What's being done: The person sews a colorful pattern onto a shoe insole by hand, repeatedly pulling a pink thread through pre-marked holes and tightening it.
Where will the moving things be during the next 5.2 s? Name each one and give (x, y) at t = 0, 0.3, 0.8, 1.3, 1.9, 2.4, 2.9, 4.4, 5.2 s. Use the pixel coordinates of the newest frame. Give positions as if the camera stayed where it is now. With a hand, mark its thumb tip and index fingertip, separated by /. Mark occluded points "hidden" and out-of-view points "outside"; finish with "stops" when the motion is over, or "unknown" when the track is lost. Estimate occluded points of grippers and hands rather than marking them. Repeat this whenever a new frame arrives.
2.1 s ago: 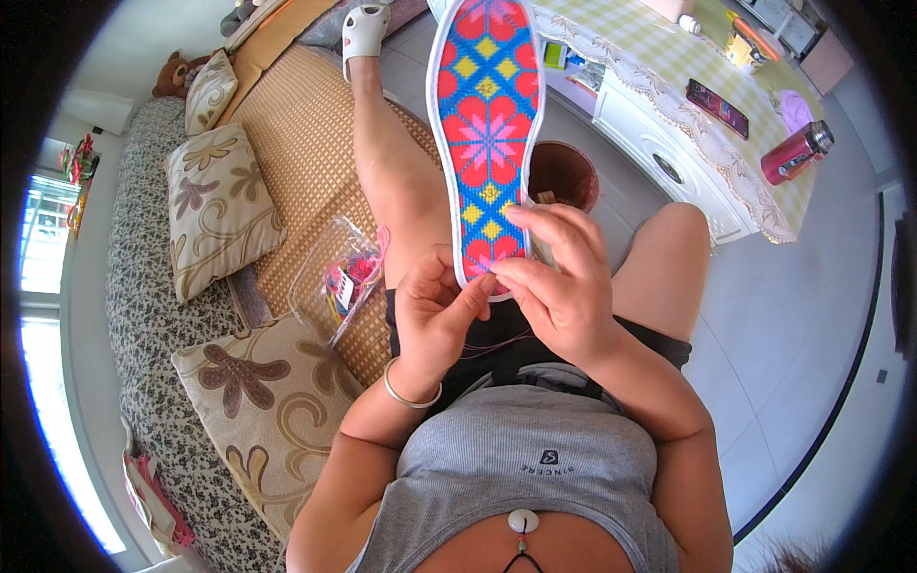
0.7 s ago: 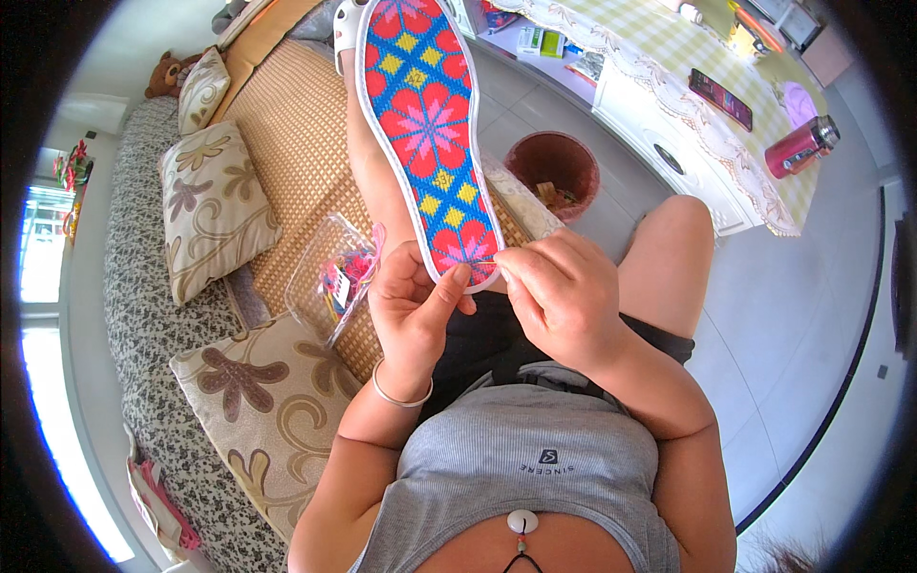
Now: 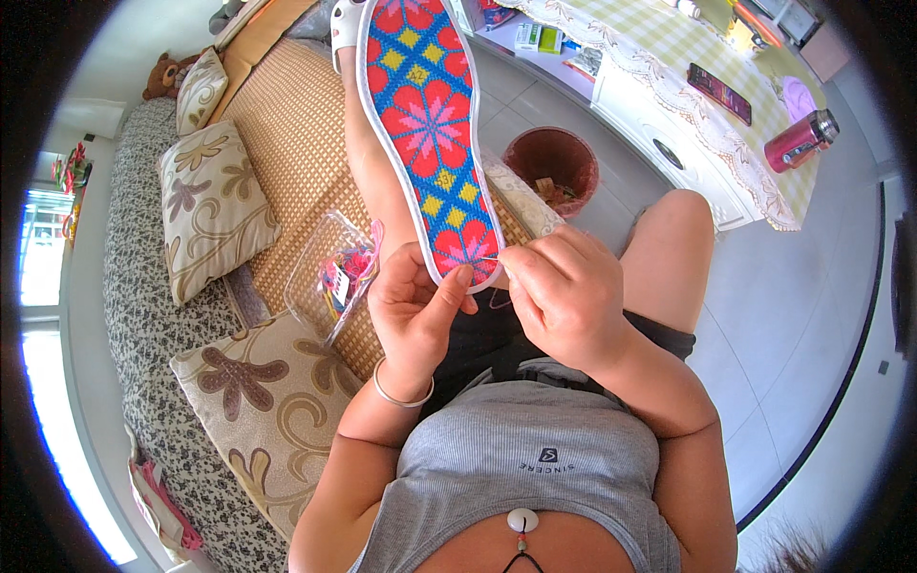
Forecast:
colorful embroidered insole: (428, 136) (475, 143) (394, 141) (387, 144) (337, 144) (362, 162) (370, 159) (248, 170) (414, 137)
needle with pink thread: (489, 258) (487, 269) (507, 293) (499, 337) (564, 237) (442, 284) (441, 287) (509, 212) (501, 255)
left hand: (464, 270)/(454, 256) (473, 275)/(463, 269) (455, 272)/(446, 262) (440, 274)/(444, 242) (375, 243)/(377, 238) (418, 253)/(437, 267) (427, 257)/(439, 271) (303, 233)/(299, 231) (468, 263)/(457, 246)
right hand: (516, 279)/(517, 262) (505, 291)/(510, 274) (526, 255)/(530, 249) (620, 183)/(612, 180) (735, 206)/(733, 189) (475, 294)/(471, 281) (474, 300)/(469, 283) (873, 272)/(873, 266) (529, 271)/(529, 259)

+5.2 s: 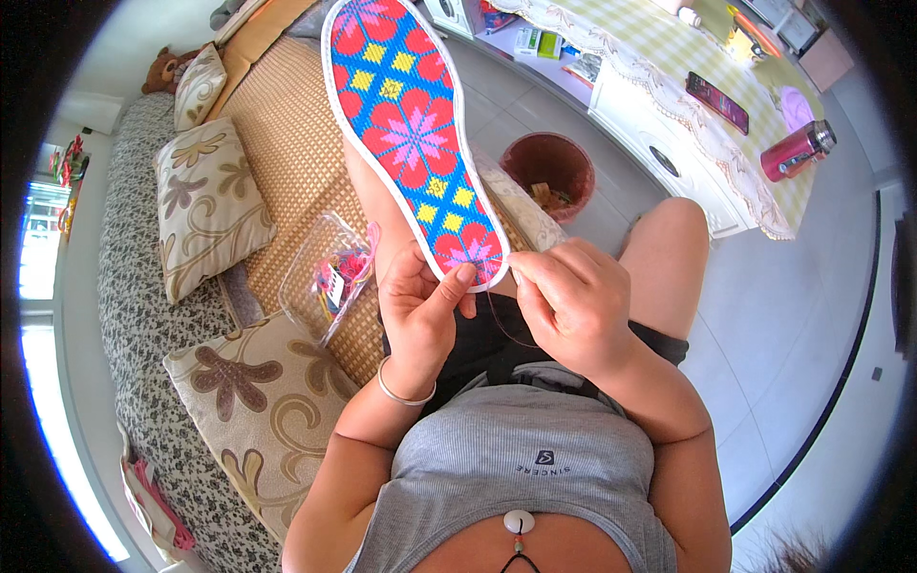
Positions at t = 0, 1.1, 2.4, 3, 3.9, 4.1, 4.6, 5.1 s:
colorful embroidered insole: (414, 140) (449, 153) (328, 134) (381, 172) (403, 177) (454, 158) (456, 165) (426, 181)
needle with pink thread: (499, 261) (492, 275) hidden (439, 285) (450, 284) (502, 330) (503, 332) (455, 300)
left hand: (465, 267)/(455, 250) (474, 281)/(462, 274) (362, 227)/(366, 217) (405, 254)/(418, 270) (427, 269)/(443, 272) (461, 269)/(474, 256) (470, 273)/(479, 258) (448, 292)/(454, 283)
right hand: (526, 277)/(526, 265) (510, 277)/(521, 269) (765, 229)/(767, 211) (469, 293)/(468, 289) (477, 291)/(477, 285) (498, 277)/(492, 275) (507, 275)/(502, 275) (469, 322)/(490, 305)

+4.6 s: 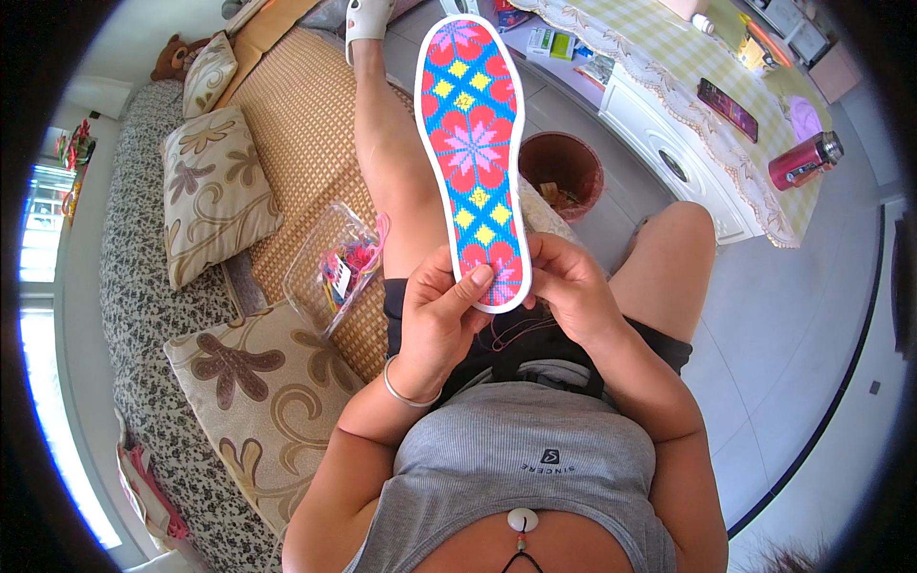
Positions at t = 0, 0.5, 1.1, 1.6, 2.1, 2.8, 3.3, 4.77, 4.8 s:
colorful embroidered insole: (473, 158) (440, 173) (442, 169) (442, 170) (463, 159) (291, 146) (433, 133) (476, 147) (450, 145)
needle with pink thread: (513, 327) (468, 292) (475, 293) (478, 294) (514, 313) (532, 221) (508, 258) (507, 268) (511, 268)
left hand: (483, 266)/(492, 252) (459, 286)/(464, 277) (440, 279)/(458, 276) (445, 285)/(461, 278) (484, 269)/(489, 244) (345, 219)/(338, 211) (478, 262)/(467, 233) (489, 273)/(477, 250) (484, 270)/(473, 249)
right hand: (519, 269)/(514, 269) (481, 315)/(503, 298) (498, 300)/(510, 294) (499, 302)/(511, 296) (536, 261)/(538, 241) (869, 305)/(871, 300) (536, 273)/(537, 259) (518, 270)/(526, 264) (527, 262)/(532, 256)

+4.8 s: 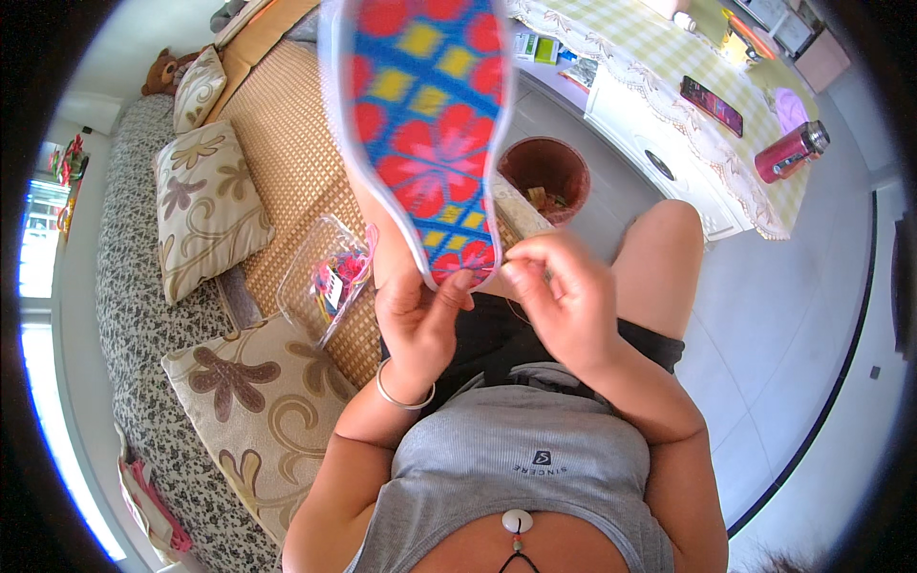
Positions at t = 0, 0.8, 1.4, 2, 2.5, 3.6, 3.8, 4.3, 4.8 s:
colorful embroidered insole: (433, 155) (196, 192) (403, 155) (395, 168) (458, 149) (337, 128) (410, 132) (425, 138) (471, 156)
needle with pink thread: (496, 272) (497, 212) (467, 287) (448, 290) (508, 334) hidden hidden (495, 264) (490, 280)
left hand: (470, 275)/(458, 255) (254, 240)/(255, 231) (424, 252)/(439, 269) (436, 273)/(446, 283) (468, 278)/(481, 258) (391, 226)/(382, 213) (455, 253)/(446, 219) (470, 270)/(460, 237) (479, 280)/(469, 267)
right hand: (511, 266)/(516, 260) (787, 244)/(790, 252) (507, 271)/(502, 266) (477, 296)/(472, 290) (508, 274)/(506, 275) (802, 253)/(806, 236) (571, 260)/(573, 248) (519, 283)/(518, 268) (504, 296)/(512, 287)

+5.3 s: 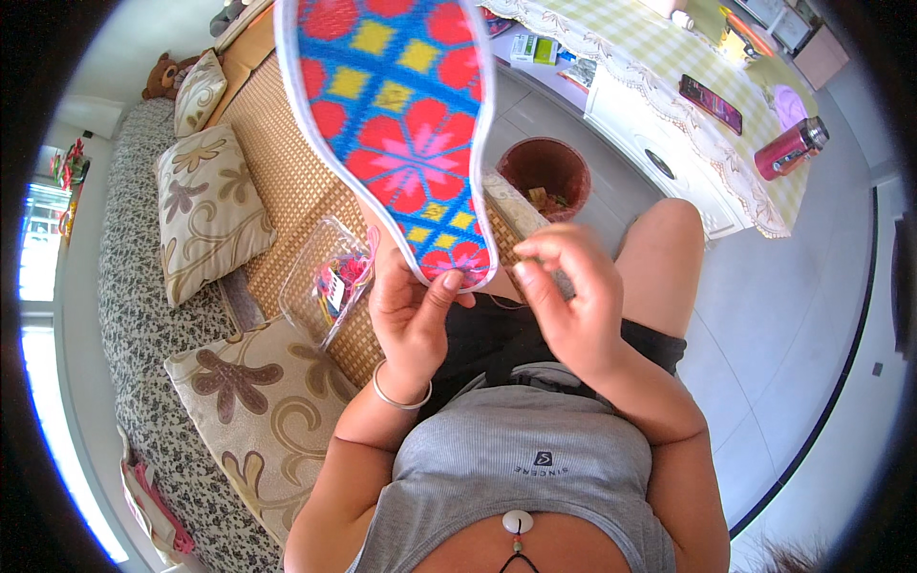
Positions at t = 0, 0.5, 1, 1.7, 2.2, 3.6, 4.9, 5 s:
colorful embroidered insole: (405, 148) (429, 163) (293, 164) (380, 169) (394, 167) (322, 137) (458, 150) (468, 152)
needle with pink thread: (502, 301) (506, 322) (521, 252) (446, 285) (449, 287) hidden (487, 275) (484, 280)
left hand: (459, 274)/(447, 252) (440, 277)/(437, 248) (338, 247)/(338, 229) (420, 252)/(438, 268) (420, 264)/(445, 268) (381, 231)/(371, 221) (474, 278)/(461, 271) (477, 281)/(466, 273)
right hand: (517, 268)/(521, 258) (626, 193)/(615, 180) (767, 228)/(771, 212) (474, 294)/(468, 283) (479, 292)/(475, 281) (790, 242)/(796, 229) (506, 285)/(507, 280) (502, 285)/(505, 279)

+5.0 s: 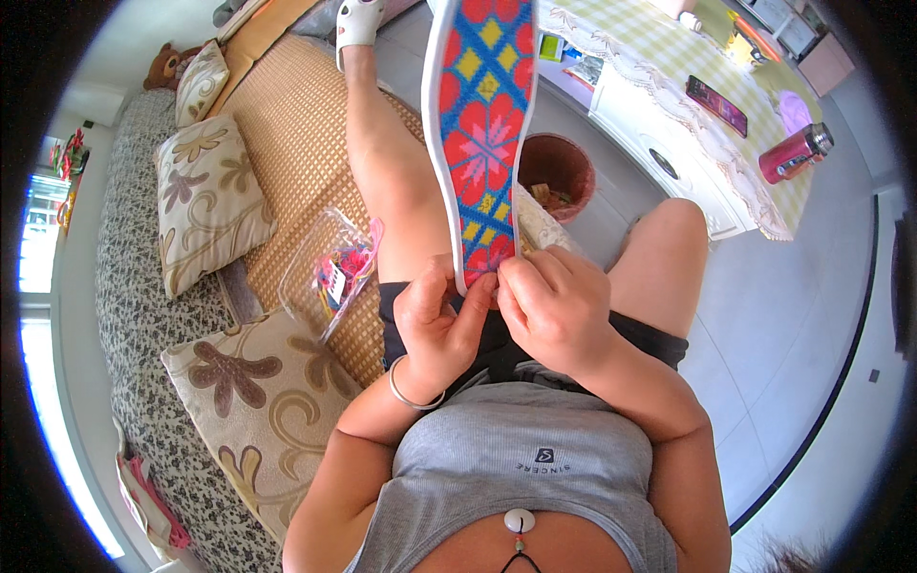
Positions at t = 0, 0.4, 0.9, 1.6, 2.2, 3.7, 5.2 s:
colorful embroidered insole: (481, 143) (447, 154) (252, 134) (445, 118) (400, 114) (387, 123) (386, 155)
needle with pink thread: (494, 274) (494, 318) (418, 162) (486, 233) (495, 279) (536, 243) (439, 288)
left hand: (487, 275)/(477, 266) (480, 278)/(474, 248) (299, 234)/(303, 216) (457, 245)/(449, 243) (435, 231)/(427, 229) (410, 230)/(414, 219) (418, 249)/(440, 273)
right hand: (512, 279)/(516, 273) (516, 264)/(495, 259) (750, 223)/(753, 209) (495, 260)/(517, 241) (530, 311)/(533, 309) (725, 239)/(720, 206) (483, 301)/(466, 282)

